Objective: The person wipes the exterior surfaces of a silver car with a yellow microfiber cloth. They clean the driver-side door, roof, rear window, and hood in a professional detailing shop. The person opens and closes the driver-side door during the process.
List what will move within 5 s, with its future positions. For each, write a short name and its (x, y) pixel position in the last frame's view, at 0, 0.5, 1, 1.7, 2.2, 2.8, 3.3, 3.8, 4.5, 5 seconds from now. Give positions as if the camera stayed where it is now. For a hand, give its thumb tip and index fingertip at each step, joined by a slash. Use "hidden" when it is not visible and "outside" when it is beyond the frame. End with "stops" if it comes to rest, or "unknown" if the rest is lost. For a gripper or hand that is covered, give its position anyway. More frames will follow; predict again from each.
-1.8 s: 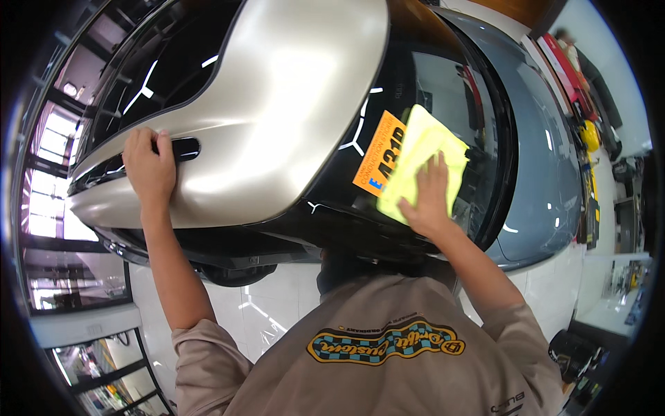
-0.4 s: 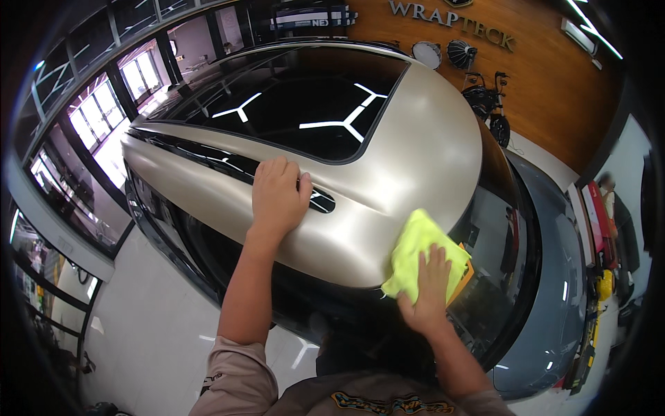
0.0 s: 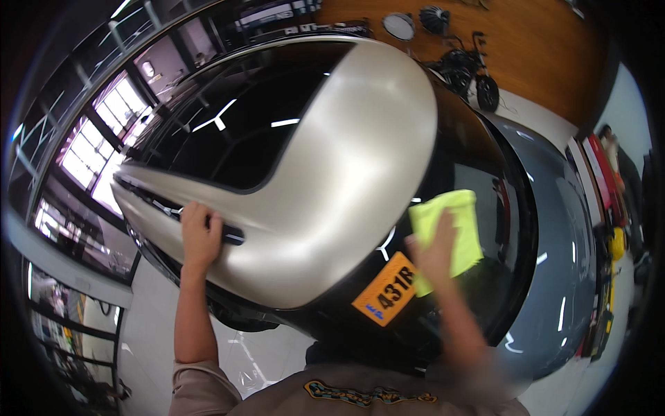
yellow microfiber cloth: (447, 237) (496, 233) (506, 260) (458, 252) (478, 304) (465, 342) (418, 290) (373, 277) (423, 250) (384, 299)
left hand: (216, 216)/(210, 218) (192, 214)/(190, 217) (187, 214)/(187, 210) (194, 201)/(197, 204) (195, 197)/(194, 197) (199, 195)/(190, 191) (203, 200)/(196, 196) (204, 208)/(200, 205) (195, 203)/(192, 199) (382, 305)/(382, 277)
right hand: (418, 242)/(445, 214) (471, 209)/(487, 207) (499, 235)/(508, 237) (438, 251)/(452, 238) (461, 288)/(479, 285) (450, 328)/(466, 326) (393, 319)/(413, 292) (355, 310)/(355, 281) (414, 273)/(420, 254) (389, 330)/(389, 312)

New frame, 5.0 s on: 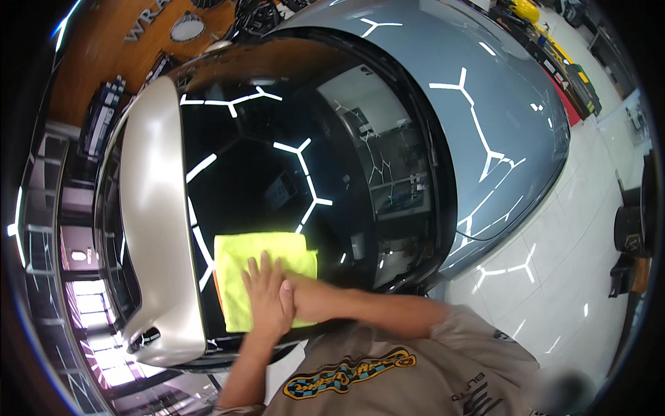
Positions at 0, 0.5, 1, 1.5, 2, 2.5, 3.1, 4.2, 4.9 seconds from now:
yellow microfiber cloth: (265, 279) (204, 127) (250, 107) (228, 264) (250, 175) (211, 98) (278, 101) (366, 93) (409, 196)
black windshield wiper: (439, 187) (439, 187) (439, 187) (439, 187) (439, 187) (439, 187) (439, 187) (432, 157) (426, 147)
left hand: (272, 282)/(253, 260) (227, 118)/(214, 105) (250, 99)/(238, 86) (258, 276)/(244, 248) (273, 193)/(270, 166) (234, 93)/(222, 81) (297, 107)/(291, 87) (390, 96)/(387, 87) (418, 209)/(425, 200)
right hand: (291, 299)/(276, 285) (419, 175)/(430, 164) (428, 168)/(434, 157) (429, 170)/(435, 159) (428, 168)/(434, 158) (427, 171)/(430, 160) (425, 171)/(430, 159) (422, 141)/(420, 144) (420, 134)/(418, 138)

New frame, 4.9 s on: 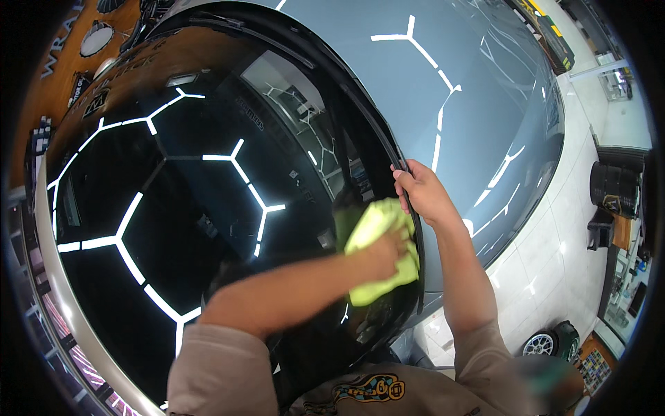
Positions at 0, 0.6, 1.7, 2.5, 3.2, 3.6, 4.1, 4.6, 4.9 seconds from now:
yellow microfiber cloth: (381, 252) (377, 307) (306, 122) (256, 390) (403, 299) (337, 363) (290, 392) (397, 289) (205, 407)
black windshield wiper: (398, 164) (393, 170) (390, 170) (384, 171) (418, 207) stops
left hand: (396, 273)/(404, 252) (389, 321)/(401, 302) (347, 131)/(341, 102) (282, 405)/(287, 388) (299, 386)/(292, 375) outside outside outside/(142, 411) outside/(145, 413)
right hand: (397, 173)/(392, 174) (387, 174)/(387, 183) (386, 174)/(386, 181) (381, 171)/(387, 166) (395, 329)/(401, 317) (335, 387)/(338, 380) (287, 415)/(289, 414) (364, 272)/(387, 244) outside/(190, 413)

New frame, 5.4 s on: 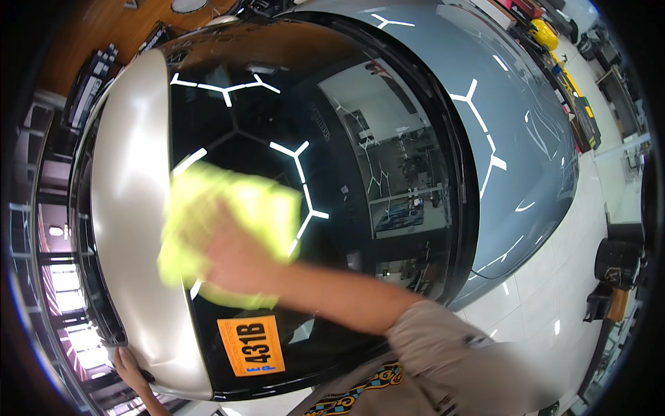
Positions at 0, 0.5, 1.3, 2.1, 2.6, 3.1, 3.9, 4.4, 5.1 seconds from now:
yellow microfiber cloth: (229, 234) (366, 95) (315, 108) (243, 366) (261, 368) (251, 376) (315, 359) (371, 344) (448, 254)
left hand: (120, 351)/(119, 348) (129, 356)/(123, 353) (135, 352)/(124, 347) (126, 347)/(118, 344) (123, 345)/(119, 341) (125, 345)/(120, 341) (122, 342)/(119, 336) (116, 339)/(117, 336) (120, 353)/(123, 351)
right hand: (212, 272)/(192, 234) (339, 90)/(354, 82) (294, 116)/(304, 98) (264, 394)/(231, 383) (274, 388)/(246, 381) (273, 396)/(240, 399) (310, 382)/(300, 366) (354, 363)/(353, 349) (434, 249)/(444, 227)

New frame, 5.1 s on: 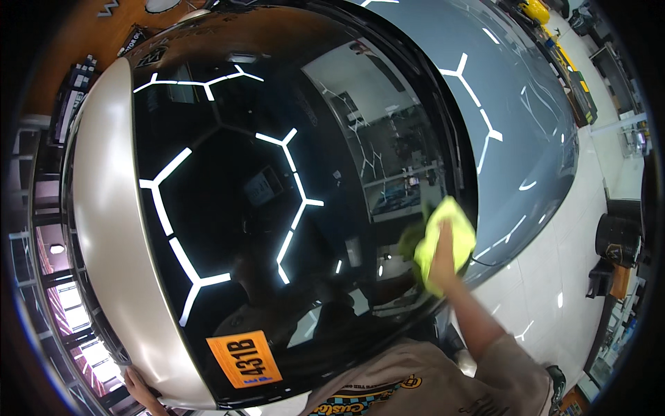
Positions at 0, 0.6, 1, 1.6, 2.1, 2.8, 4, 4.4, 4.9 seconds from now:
yellow microfiber cloth: (445, 244) (269, 88) (331, 60) (435, 208) (332, 302) (201, 129) (327, 197) (344, 314) (311, 413)
left hand: (127, 369)/(130, 367) (134, 378)/(137, 377) (133, 381)/(135, 379) (120, 368)/(122, 365) (119, 370)/(121, 367) (127, 372)/(132, 372) (144, 375)/(152, 370) (153, 383)/(148, 379) (140, 366)/(134, 358)
right hand: (430, 240)/(439, 216) (268, 91)/(272, 73) (308, 60)/(310, 54) (415, 188)/(433, 175) (340, 345)/(318, 327) (172, 172)/(165, 134) (306, 204)/(318, 167) (335, 318)/(351, 299) outside

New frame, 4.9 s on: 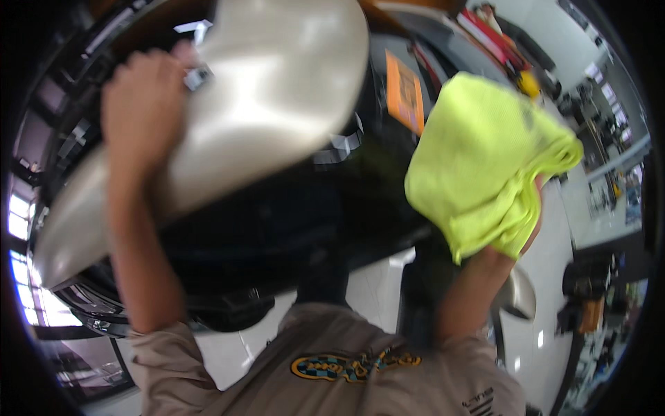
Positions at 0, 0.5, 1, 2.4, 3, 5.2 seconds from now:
yellow microfiber cloth: (488, 164) (427, 321) (348, 375) (251, 357) (256, 373) (560, 217)
gray car front door: (462, 317) (462, 317) (462, 317) (363, 348) (327, 323) (327, 323)
left hand: (180, 69)/(171, 65) (391, 341)/(407, 320) (356, 370)/(360, 364) (251, 354)/(249, 348) (261, 369)/(257, 364) (562, 222)/(557, 215)
right hand: (536, 174)/(520, 144) (443, 327)/(448, 314) (397, 415)/(399, 409) outside (321, 410)/(324, 404) (562, 227)/(558, 222)

